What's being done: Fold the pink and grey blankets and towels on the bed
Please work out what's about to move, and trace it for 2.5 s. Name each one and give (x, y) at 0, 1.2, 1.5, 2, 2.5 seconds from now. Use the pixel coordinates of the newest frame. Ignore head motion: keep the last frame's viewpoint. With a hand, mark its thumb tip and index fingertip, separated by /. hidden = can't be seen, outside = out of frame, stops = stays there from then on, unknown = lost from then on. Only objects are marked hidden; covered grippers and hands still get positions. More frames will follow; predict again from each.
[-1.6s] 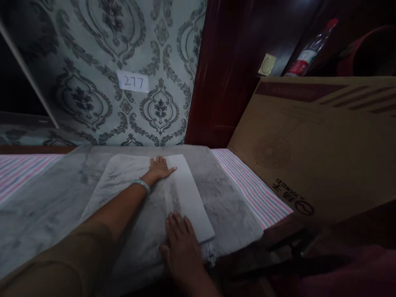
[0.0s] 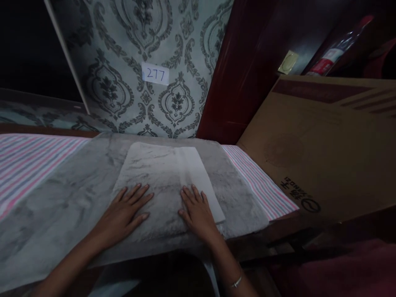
small folded grey towel: (162, 190) (162, 191) (163, 184) (164, 177) (162, 189)
left hand: (146, 216)/(153, 195) (100, 235)/(127, 214) (108, 223)/(120, 205) (121, 200)/(121, 190) (106, 230)/(115, 213)
right hand: (179, 211)/(179, 192) (220, 201)/(209, 188) (215, 212)/(210, 189) (212, 206)/(207, 194) (212, 212)/(206, 204)

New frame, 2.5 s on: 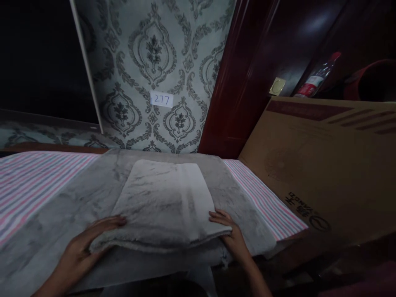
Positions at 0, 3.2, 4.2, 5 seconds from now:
small folded grey towel: (165, 203) outside hidden hidden

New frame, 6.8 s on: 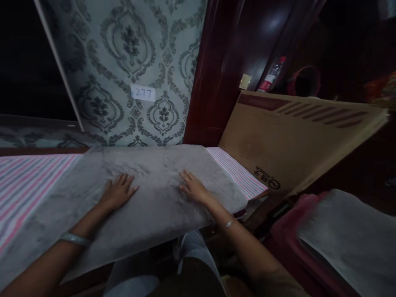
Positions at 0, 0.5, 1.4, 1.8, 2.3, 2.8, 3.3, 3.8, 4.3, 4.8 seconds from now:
right hand: (181, 187)/(180, 174) (167, 187)/(167, 178) (167, 181)/(166, 171) (166, 171)/(168, 165) (167, 173)/(168, 166) (169, 173)/(169, 167) (159, 185)/(160, 177) (172, 168)/(172, 162) (203, 158)/(204, 154) (210, 165)/(213, 161)

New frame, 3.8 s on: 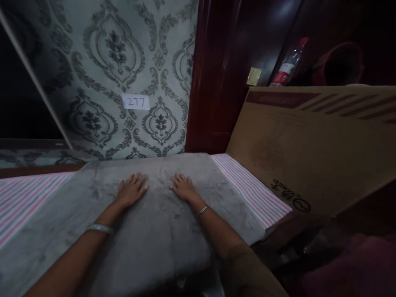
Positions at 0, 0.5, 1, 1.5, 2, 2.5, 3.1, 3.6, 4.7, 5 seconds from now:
left hand: (144, 188)/(143, 178) (148, 188)/(146, 179) (148, 188)/(147, 179) (151, 190)/(149, 181) (148, 215)/(151, 200) (124, 267)/(128, 237) (115, 240)/(117, 219) (48, 278)/(34, 259) (102, 207)/(99, 197) (100, 205)/(90, 197)
right hand: (170, 185)/(171, 177) (208, 169)/(210, 164) (217, 179)/(220, 173) (193, 184)/(193, 175) (191, 193)/(189, 184) (169, 193)/(169, 184) outside/(100, 285) outside/(98, 296) (133, 213)/(130, 201) (147, 202)/(147, 191)

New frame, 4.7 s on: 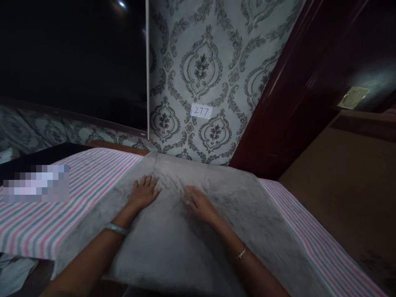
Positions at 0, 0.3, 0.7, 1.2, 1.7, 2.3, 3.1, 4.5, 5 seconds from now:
left hand: (159, 189)/(156, 180) (158, 187)/(151, 177) (157, 188)/(149, 179) (144, 199)/(142, 187) (151, 205)/(144, 193) (221, 253)/(228, 234) (222, 211)/(222, 196) (228, 206)/(227, 193) (228, 207)/(227, 195)
right hand: (183, 206)/(181, 193) (193, 201)/(193, 189) (194, 214)/(192, 200) (192, 287)/(184, 251) (244, 236)/(238, 217) (243, 220)/(241, 207) (255, 206)/(254, 197) (241, 199)/(248, 193) (258, 225)/(265, 216)

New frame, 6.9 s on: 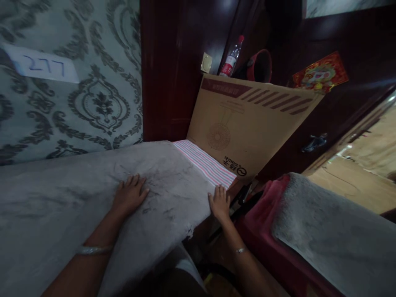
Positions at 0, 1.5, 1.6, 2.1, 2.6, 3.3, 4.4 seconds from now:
left hand: (146, 189)/(143, 179) (123, 191)/(109, 185) (111, 196)/(95, 189) (42, 244)/(1, 246) (109, 185)/(96, 178) outside (61, 185)/(41, 182)
right hand: (210, 193)/(216, 186) (153, 181)/(152, 172) stops

